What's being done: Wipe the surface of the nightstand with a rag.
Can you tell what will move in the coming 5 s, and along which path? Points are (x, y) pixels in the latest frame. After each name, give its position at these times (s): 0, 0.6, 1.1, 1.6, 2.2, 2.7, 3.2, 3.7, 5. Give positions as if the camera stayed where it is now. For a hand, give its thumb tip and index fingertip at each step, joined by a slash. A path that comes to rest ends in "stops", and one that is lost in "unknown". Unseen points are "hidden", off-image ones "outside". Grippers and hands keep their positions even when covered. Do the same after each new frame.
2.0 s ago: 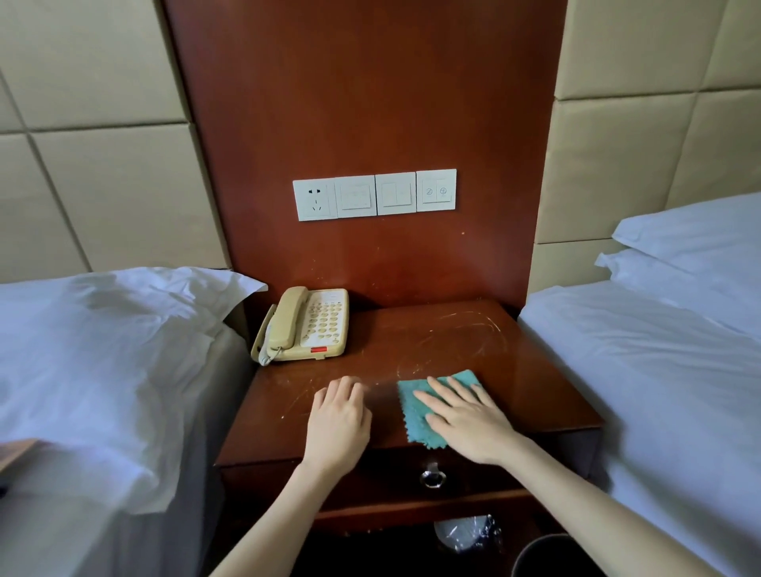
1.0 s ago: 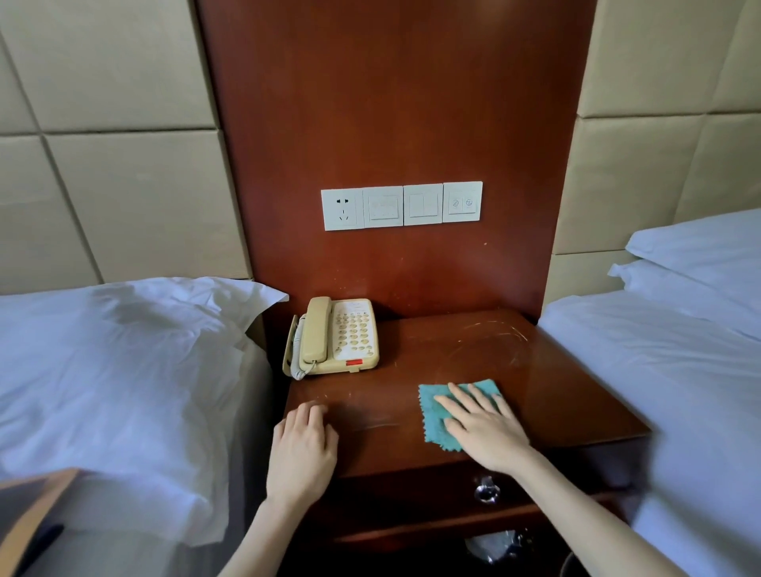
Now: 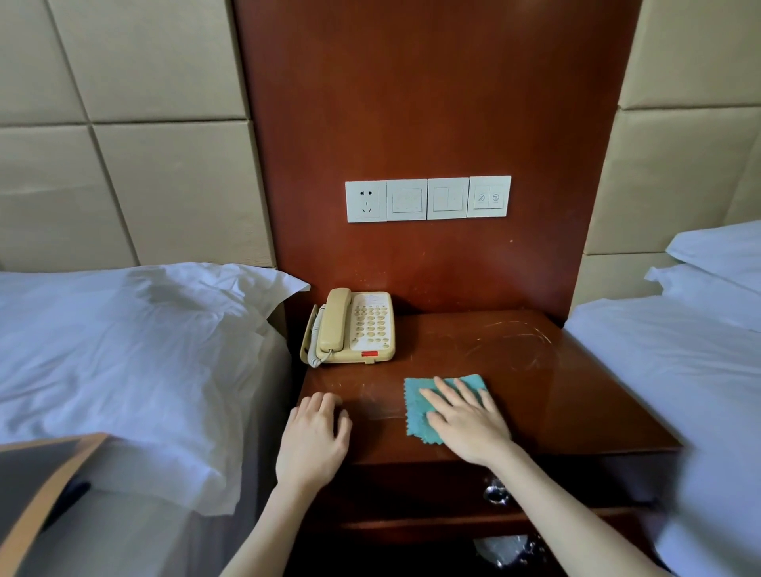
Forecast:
teal cleaning rag: (448, 408) (474, 403) (481, 409) (443, 419) (355, 442) (314, 447) (359, 444) (490, 438) (527, 445)
left hand: (344, 411)/(341, 409) (337, 416)/(338, 408) (330, 418)/(329, 412) (284, 438)/(289, 417) (290, 427)/(291, 451) (262, 402)/(274, 403) (270, 412)/(276, 402) (331, 438)/(336, 430) (365, 448)/(372, 436)
right hand: (432, 406)/(422, 381) (459, 401)/(449, 375) (469, 410)/(459, 382) (433, 422)/(418, 395) (336, 455)/(328, 419) (280, 489)/(286, 451) (342, 489)/(339, 432) (482, 475)/(474, 423) (499, 477)/(497, 433)

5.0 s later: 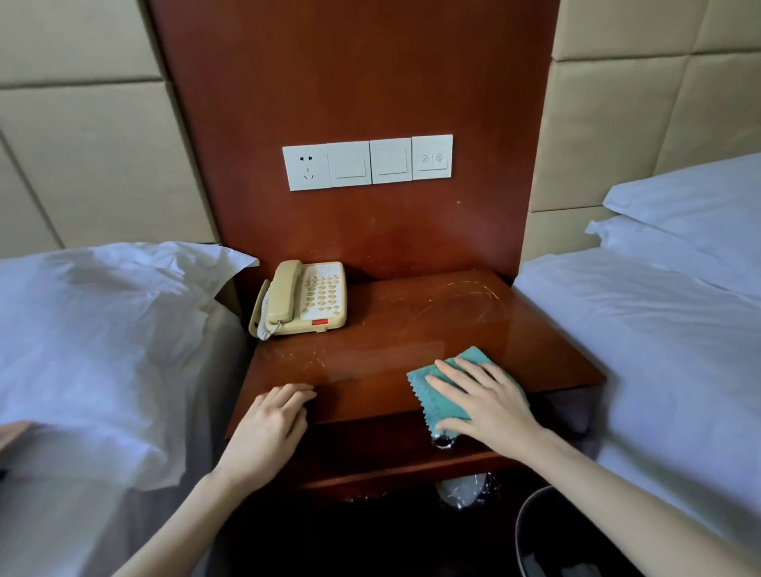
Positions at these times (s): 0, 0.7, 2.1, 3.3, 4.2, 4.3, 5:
teal cleaning rag: (464, 391) (303, 411) (277, 361) (376, 346) (514, 324) (518, 321) (480, 312)
left hand: (305, 411)/(315, 399) (229, 430)/(250, 425) (226, 414)/(245, 410) (235, 402)/(239, 399) (368, 356)/(361, 336) stops
right hand: (437, 424)/(437, 385) (269, 461)/(268, 408) (245, 374)/(241, 353) (349, 354)/(344, 334) (487, 324)/(488, 305) (490, 319)/(492, 303) (457, 315)/(450, 301)

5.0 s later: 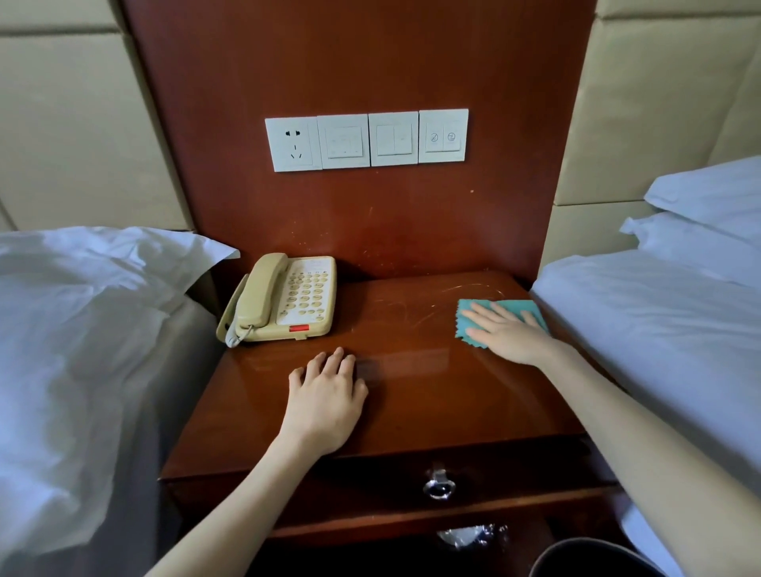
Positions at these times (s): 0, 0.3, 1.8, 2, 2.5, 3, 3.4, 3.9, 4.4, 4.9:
teal cleaning rag: (499, 324) (510, 319) (476, 324) (517, 323) (392, 343) (395, 347) (373, 330) (371, 334) (371, 307) (379, 292)
left hand: (361, 373)/(352, 348) (360, 373)/(351, 346) (360, 372)/(353, 347) (359, 373)/(352, 348) (305, 381)/(314, 352) stops
right hand: (471, 326)/(463, 308) (483, 320)/(479, 301) (450, 328)/(445, 309) (487, 321)/(489, 305) (361, 352)/(359, 330) (362, 353)/(361, 328) (339, 334)/(342, 312) (353, 337)/(343, 317) (348, 308)/(342, 291) (359, 291)/(360, 281)

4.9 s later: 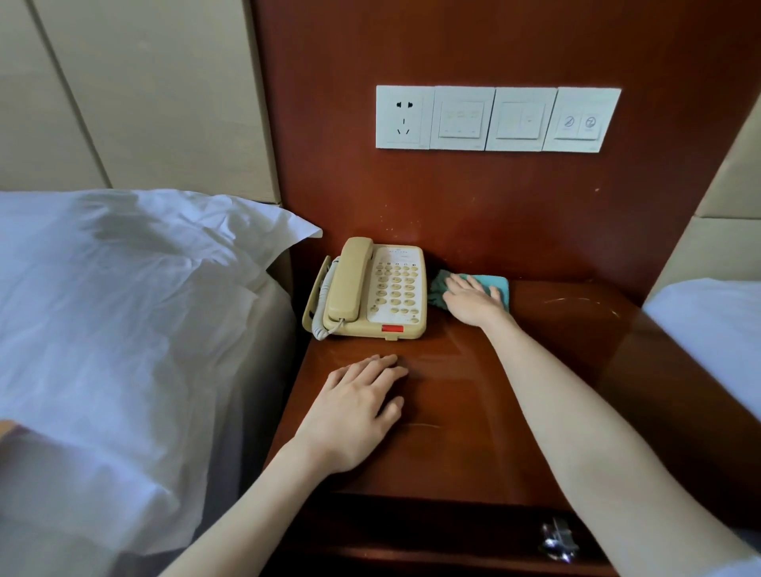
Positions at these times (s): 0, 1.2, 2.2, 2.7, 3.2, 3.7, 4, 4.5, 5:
teal cleaning rag: (471, 294) (506, 296) (562, 292) (567, 310) (603, 289) (617, 309) (612, 308) (602, 293) (670, 358)
left hand: (403, 393)/(412, 360) (470, 376)/(476, 352) (468, 371)/(474, 351) stops
right hand: (451, 291)/(449, 278) (483, 299)/(474, 280) (538, 292)/(532, 275) (546, 314)/(530, 292) (585, 288)/(583, 274) (607, 308)/(611, 293) (603, 308)/(607, 292) (590, 290)/(612, 278) (644, 348)/(675, 336)

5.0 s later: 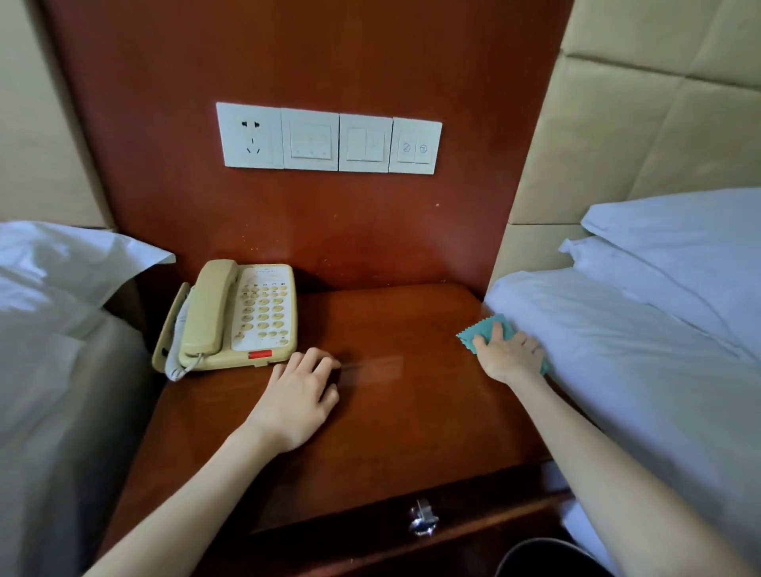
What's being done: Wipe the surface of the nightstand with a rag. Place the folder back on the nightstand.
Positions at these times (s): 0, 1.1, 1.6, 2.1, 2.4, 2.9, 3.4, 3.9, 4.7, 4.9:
teal cleaning rag: (496, 341) (473, 451) (522, 463) (590, 541) outside outside outside outside stops
left hand: (339, 382)/(342, 363) (322, 430)/(324, 400) (313, 430)/(318, 399) (314, 429)/(318, 403) (311, 433)/(317, 407) (313, 431)/(319, 406) (311, 453)/(323, 434) (179, 459)/(194, 439) unknown
right hand: (482, 335)/(503, 321) (441, 440)/(440, 395) (496, 473)/(487, 426) (578, 509)/(567, 472) (570, 563)/(561, 545) outside/(468, 550) outside (360, 442)/(344, 454) outside outside

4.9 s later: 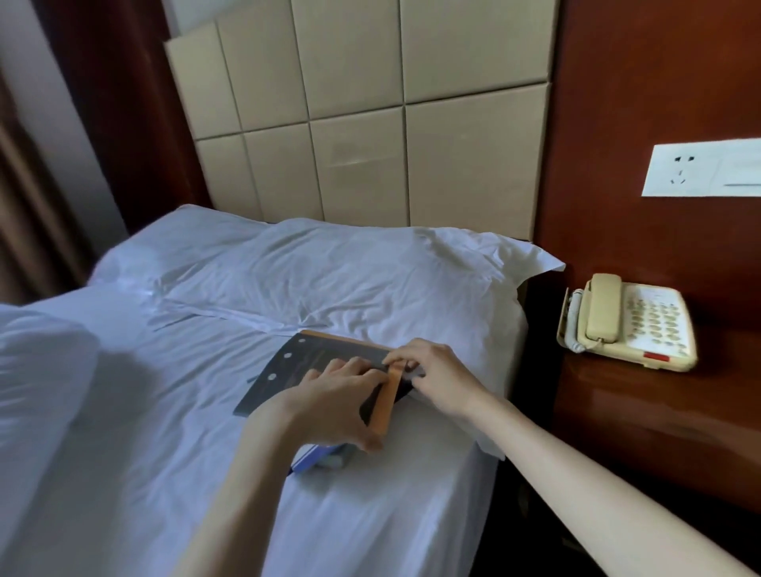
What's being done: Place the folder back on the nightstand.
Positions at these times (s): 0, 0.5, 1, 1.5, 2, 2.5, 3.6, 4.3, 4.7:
gray folder with orange edge and black bow print: (321, 381) (340, 330) (478, 260) (665, 379) outside outside outside outside outside
left hand: (384, 440)/(389, 383) (363, 301)/(383, 298) (396, 315)/(370, 266) (523, 323)/(526, 315) outside outside outside outside outside
right hand: (412, 376)/(387, 365) (391, 336)/(403, 346) (520, 287)/(525, 307) (699, 344)/(678, 349) outside outside outside outside outside

